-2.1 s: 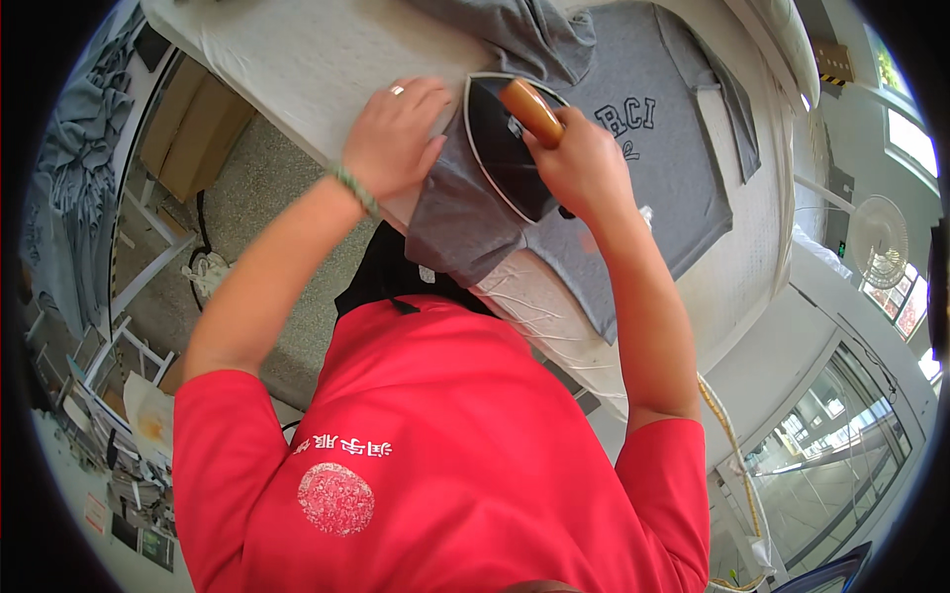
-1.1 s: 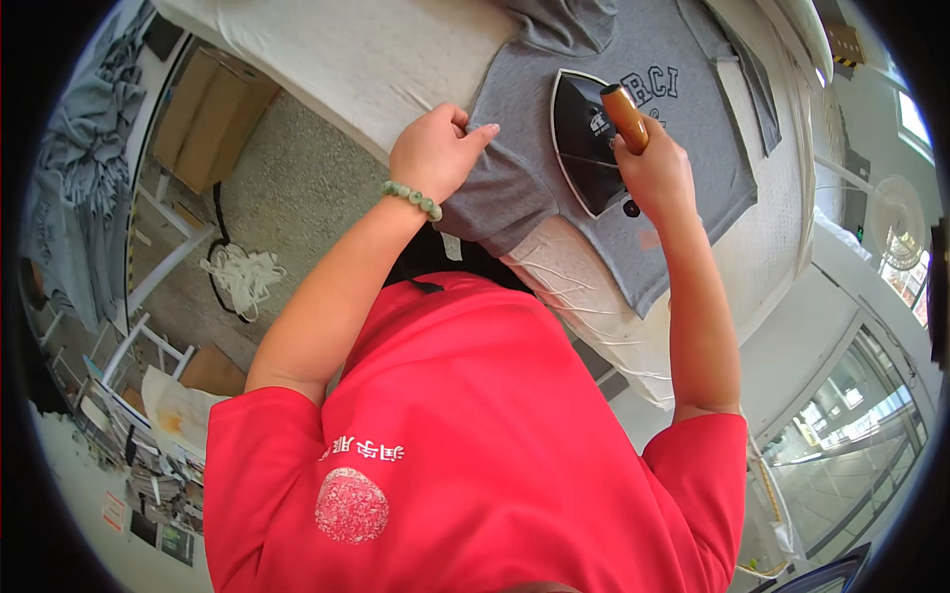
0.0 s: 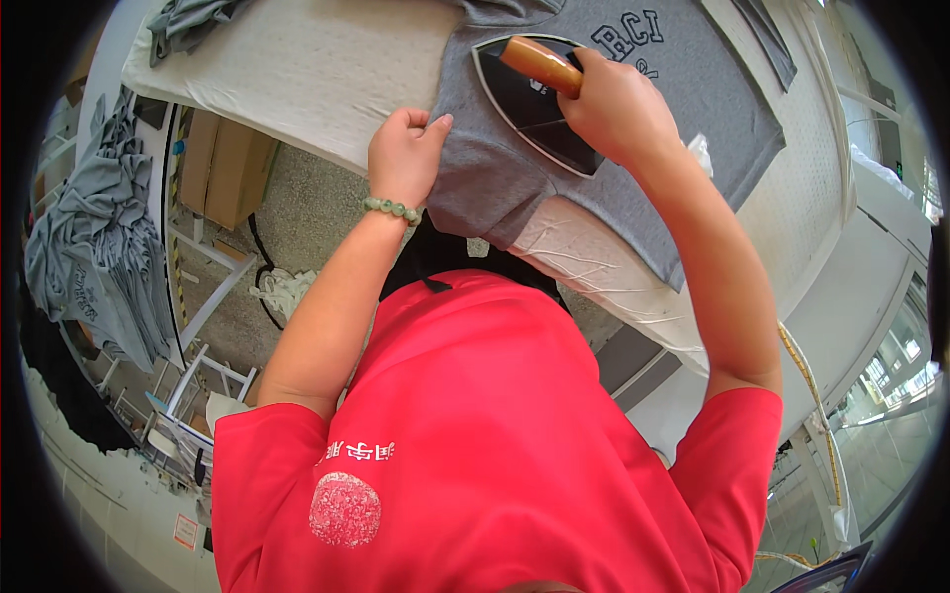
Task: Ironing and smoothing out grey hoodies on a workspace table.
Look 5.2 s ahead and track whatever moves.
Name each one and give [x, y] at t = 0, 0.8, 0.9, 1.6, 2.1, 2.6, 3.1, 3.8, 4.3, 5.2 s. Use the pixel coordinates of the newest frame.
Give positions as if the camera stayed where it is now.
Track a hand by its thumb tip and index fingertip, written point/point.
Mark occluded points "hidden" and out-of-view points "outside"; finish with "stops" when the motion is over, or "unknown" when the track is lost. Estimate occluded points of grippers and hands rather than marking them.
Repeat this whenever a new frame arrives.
black steam iron with wooden handle: [537, 101] [512, 139] [560, 152] [494, 113] [592, 123] [584, 121] [588, 123] [578, 164] [689, 203] [675, 265]
grey MERCI hoodie: [638, 82] [649, 102] [639, 93] [634, 168] [642, 74] [649, 83] [637, 75] [630, 100] [611, 147] [623, 159]
left hand: [447, 120]/[428, 125] [427, 204]/[426, 212] [422, 205]/[421, 213] [437, 215]/[433, 211] [469, 119]/[442, 120] [466, 122]/[438, 131] [457, 135]/[443, 144] [411, 205]/[401, 202] [614, 245]/[624, 224] [624, 272]/[643, 256]
right hand: [575, 89]/[582, 68] [534, 136]/[531, 103] [586, 149]/[591, 116] [518, 107]/[518, 78] [621, 117]/[624, 87] [614, 117]/[622, 91] [610, 117]/[618, 94] [585, 161]/[603, 135] [705, 203]/[727, 185] [683, 281]/[702, 253]

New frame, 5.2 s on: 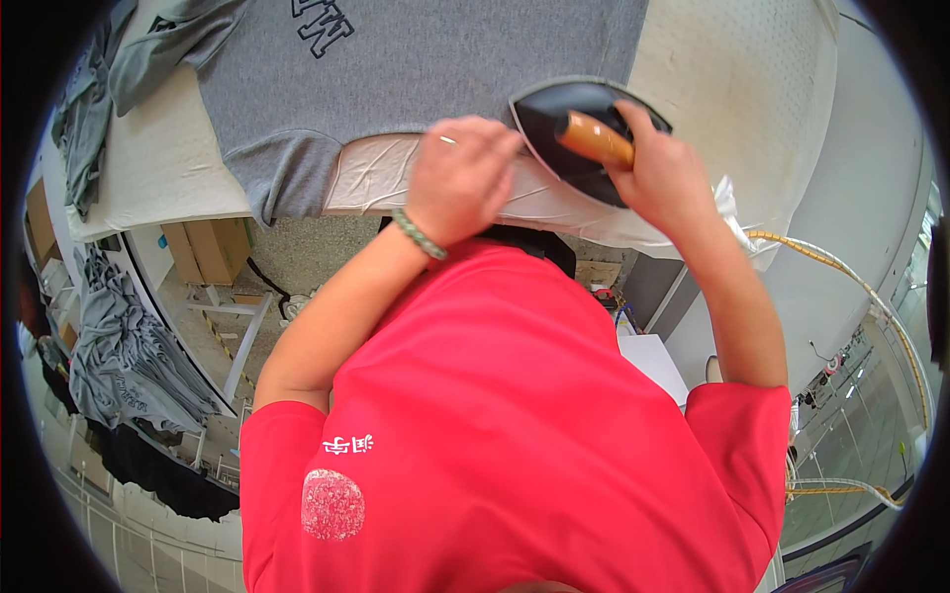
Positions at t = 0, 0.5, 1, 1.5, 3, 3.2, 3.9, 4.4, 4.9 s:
black steam iron with wooden handle: [588, 136] [561, 154] [441, 126] [598, 145] outside outside outside [722, 35] [720, 26]
grey MERCI hoodie: [423, 52] [415, 40] [429, 13] [429, 13] outside [394, 9] outside outside outside
left hand: [509, 174]/[521, 144] [338, 153]/[347, 137] [324, 130]/[337, 98] outside unknown
right hand: [608, 153]/[622, 106] [579, 188]/[579, 137] [441, 166]/[450, 131] [604, 161]/[630, 142] outside outside outside [745, 29]/[752, 50] [740, 23]/[745, 39]

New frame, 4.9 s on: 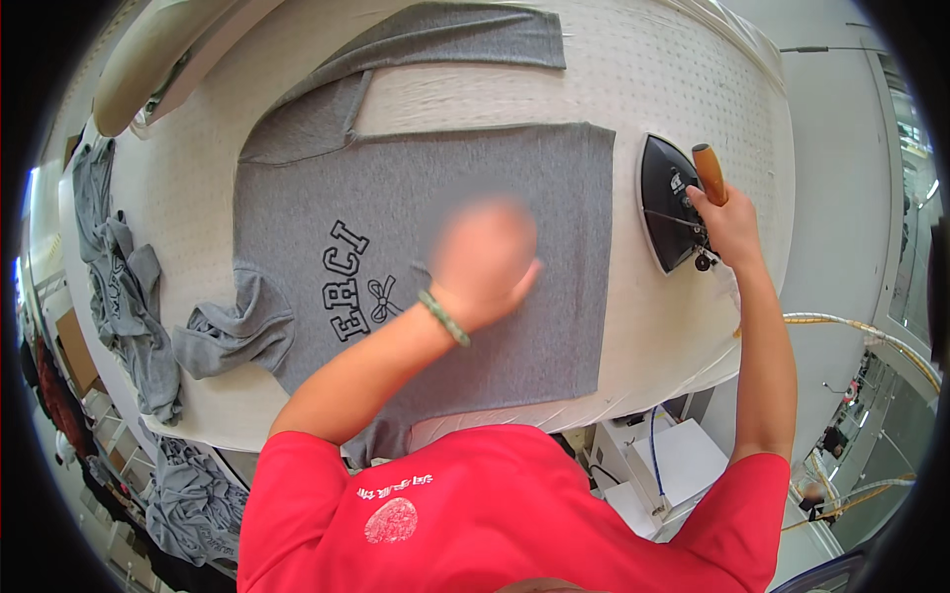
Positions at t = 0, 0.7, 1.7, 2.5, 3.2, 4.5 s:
black steam iron with wooden handle: [675, 203] [417, 142] [630, 249] [614, 352] [520, 314] [685, 387]
grey MERCI hoodie: [416, 252] [418, 269] [424, 288] [424, 288] [424, 288] [427, 351]
left hand: [531, 260]/[529, 232] [402, 262]/[393, 234] [597, 375]/[604, 328] [532, 324]/[521, 284] [530, 377]/[506, 343] [368, 488]/[379, 476]
right hand: [693, 195]/[700, 204] [422, 141]/[441, 123] [610, 221]/[613, 200] [631, 380]/[627, 340] [527, 302]/[524, 264] [577, 260]/[573, 210]

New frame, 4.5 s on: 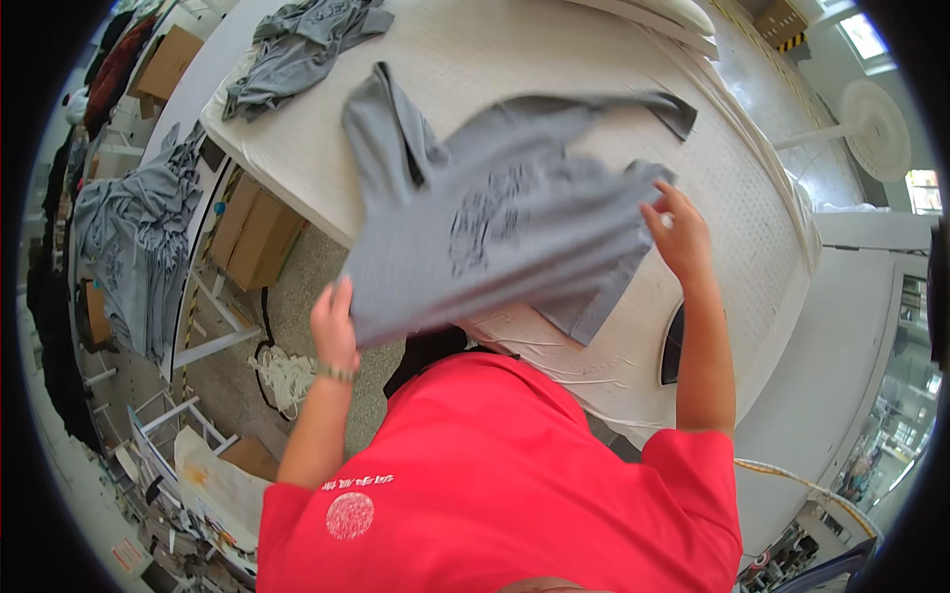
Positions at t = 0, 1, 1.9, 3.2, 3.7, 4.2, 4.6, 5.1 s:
black steam iron with wooden handle: [674, 348] [674, 348] [684, 327] [676, 283] stops
grey MERCI hoodie: [497, 222] [487, 266] [484, 289] [492, 280] [481, 284] [263, 257] [107, 316] [112, 327]
left hand: [344, 279]/[358, 286] [495, 203]/[499, 174] [412, 232]/[400, 241] [354, 273]/[347, 261] [393, 347]/[384, 351] [221, 325]/[218, 327] [131, 394]/[129, 398] [113, 402]/[109, 411]
right hand: [645, 210]/[658, 185] [539, 303]/[574, 280] [703, 333]/[706, 345] [672, 236]/[684, 209] [466, 204]/[471, 191] [240, 100]/[265, 81] [102, 160]/[96, 139] [104, 146]/[107, 126]

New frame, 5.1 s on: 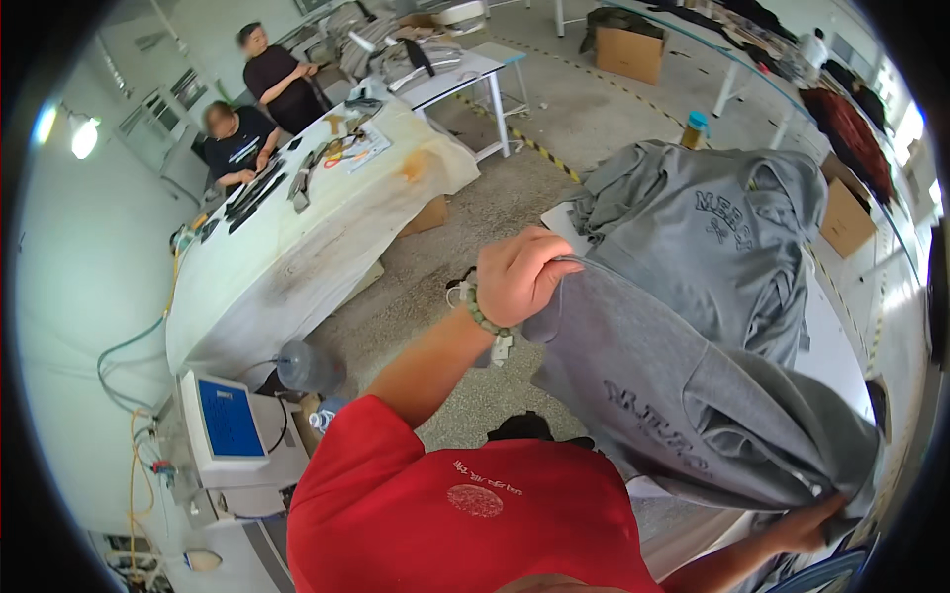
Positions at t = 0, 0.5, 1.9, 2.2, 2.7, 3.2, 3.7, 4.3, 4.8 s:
grey MERCI hoodie: [683, 400] [760, 223] [748, 255] stops
grey MERCI hoodie: [765, 583] [765, 583] [765, 583] [765, 583] outside outside outside outside outside
left hand: [567, 261]/[558, 245] [681, 55]/[678, 41] [575, 301]/[571, 305] [674, 522]/[686, 520] outside outside outside outside outside
right hand: [845, 493]/[856, 494] [912, 226]/[926, 245] [587, 520]/[583, 525] outside/[458, 591] [466, 540]/[461, 541] outside outside outside unknown

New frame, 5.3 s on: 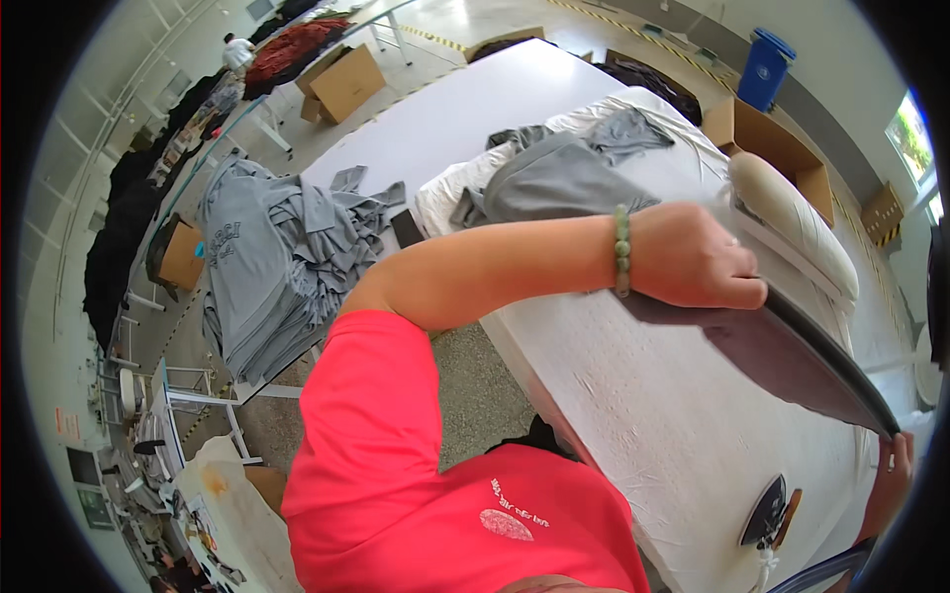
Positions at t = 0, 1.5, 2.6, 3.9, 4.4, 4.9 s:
black steam iron with wooden handle: [770, 514] [770, 514] [770, 514] [732, 512] [655, 472] [726, 489]
grey MERCI hoodie: [727, 319] [658, 403] [654, 406] [648, 402] [648, 402] [644, 417]
left hand: [729, 291]/[732, 287] [645, 460]/[650, 456] [693, 483]/[715, 472] [688, 510]/[711, 491] [651, 435]/[661, 427] [695, 394]/[687, 385]
right hand: [896, 435]/[898, 430] [735, 484]/[744, 478] [723, 490]/[731, 487] [744, 511]/[750, 509] [652, 492]/[668, 483] [736, 490]/[737, 499]

